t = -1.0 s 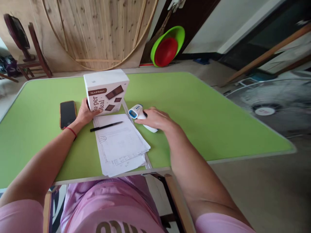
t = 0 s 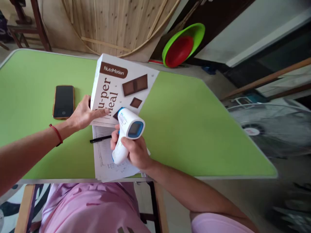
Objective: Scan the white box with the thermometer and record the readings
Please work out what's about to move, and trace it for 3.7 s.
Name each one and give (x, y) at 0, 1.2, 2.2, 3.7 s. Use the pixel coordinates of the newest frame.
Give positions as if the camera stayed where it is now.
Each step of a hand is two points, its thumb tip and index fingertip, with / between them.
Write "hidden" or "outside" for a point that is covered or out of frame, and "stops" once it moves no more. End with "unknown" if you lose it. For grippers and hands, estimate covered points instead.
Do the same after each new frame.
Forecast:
white NutriMotion meal box: hidden (118, 93) (116, 95) (124, 84)
white and blue infrared thermometer: (126, 133) (121, 133) (120, 128) (135, 122)
right hand: (119, 136)/(113, 132) (109, 144)/(113, 149) (108, 133)/(108, 137) (129, 128)/(129, 122)

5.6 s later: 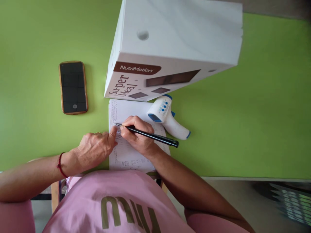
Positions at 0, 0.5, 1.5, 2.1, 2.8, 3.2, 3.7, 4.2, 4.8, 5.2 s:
black pen: (147, 135) (148, 134) (149, 134) (152, 133) (152, 132) (151, 132) (162, 155) (152, 157) (137, 141) (123, 145)
right hand: (120, 125)/(125, 132) (122, 124)/(126, 130) (123, 124)/(127, 130) (125, 123)/(129, 129) (124, 123)/(128, 129) (124, 123)/(128, 129) (135, 134)/(128, 131) (134, 146)/(137, 137) (145, 136)/(139, 132) (155, 124)/(161, 115)

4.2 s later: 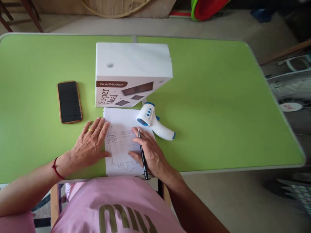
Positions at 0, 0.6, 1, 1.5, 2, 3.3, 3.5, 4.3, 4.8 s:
white NutriMotion meal box: (131, 80) (131, 80) (131, 80) (138, 70) (130, 84) (131, 85) (132, 86) (130, 86) (121, 67)
white and blue infrared thermometer: (154, 122) (154, 122) (151, 119) (166, 112) (145, 133) (140, 129) (139, 129) (143, 131) (167, 127)
black pen: (143, 155) (127, 142) (116, 146) stops
left hand: (107, 152)/(109, 124) (105, 149)/(107, 127) (94, 120)/(89, 99) (114, 100)/(95, 79) (116, 103)/(103, 99) (118, 106)/(110, 98) (120, 106)/(110, 99) (118, 107)/(108, 100) (109, 92)/(97, 81)
right hand: (129, 150)/(130, 141) (136, 138)/(131, 135) (144, 127)/(148, 120) (153, 122)/(161, 114) (132, 135)/(127, 130) (124, 132)/(125, 130) (123, 131)/(125, 135) (126, 136)/(126, 132) (148, 128)/(148, 121)

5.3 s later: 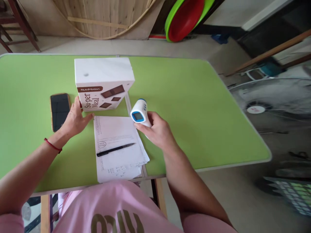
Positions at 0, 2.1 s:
white NutriMotion meal box: (104, 87) (115, 86)
white and blue infrared thermometer: (142, 116) (135, 120)
black pen: (116, 149) (126, 142)
right hand: (132, 123)/(140, 119) (105, 137)/(109, 141)

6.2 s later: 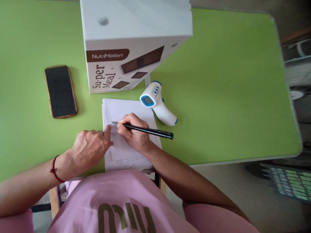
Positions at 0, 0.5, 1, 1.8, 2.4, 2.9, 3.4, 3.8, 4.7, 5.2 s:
white NutriMotion meal box: (132, 50) (132, 50) (122, 52) (127, 47) (132, 62) (132, 61) (131, 61) (130, 60) (117, 39) (118, 46)
white and blue infrared thermometer: (158, 105) (158, 105) (158, 105) (193, 101) (142, 118) (138, 116) (140, 116) (140, 116) (159, 109) (163, 103)
black pen: (143, 129) (150, 137) (115, 136) (124, 139) stops
right hand: (118, 123)/(122, 128) (126, 120)/(125, 122) (129, 120)/(120, 122) (166, 112)/(162, 98) (132, 124)/(123, 116) (129, 122)/(123, 121) (130, 122)/(122, 119) (126, 123)/(124, 117) (138, 118)/(140, 118) (145, 110)/(150, 109)

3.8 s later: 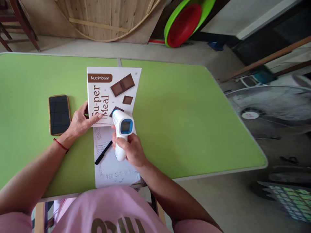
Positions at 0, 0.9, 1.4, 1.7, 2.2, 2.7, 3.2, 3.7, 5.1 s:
white NutriMotion meal box: (112, 96) (102, 84) (105, 87) (106, 90) (118, 89) stops
white and blue infrared thermometer: (122, 133) (134, 128) (138, 124) (134, 123) (134, 128) stops
black pen: (105, 151) (105, 151) (105, 151) (105, 151) (107, 147) (125, 137) (113, 143) stops
left hand: (105, 115)/(97, 108) (97, 110)/(87, 98) (96, 108)/(88, 99) (95, 110)/(90, 99) (95, 143)/(98, 141) (101, 156)/(102, 149) (99, 154)/(102, 146) (99, 153)/(101, 146) (99, 151)/(101, 145)
right hand: (113, 138)/(113, 135) (122, 135)/(124, 135) (128, 129)/(133, 128) (127, 130)/(133, 131) (118, 137)/(110, 140) (118, 138)/(121, 141) (105, 143)/(109, 148) stops

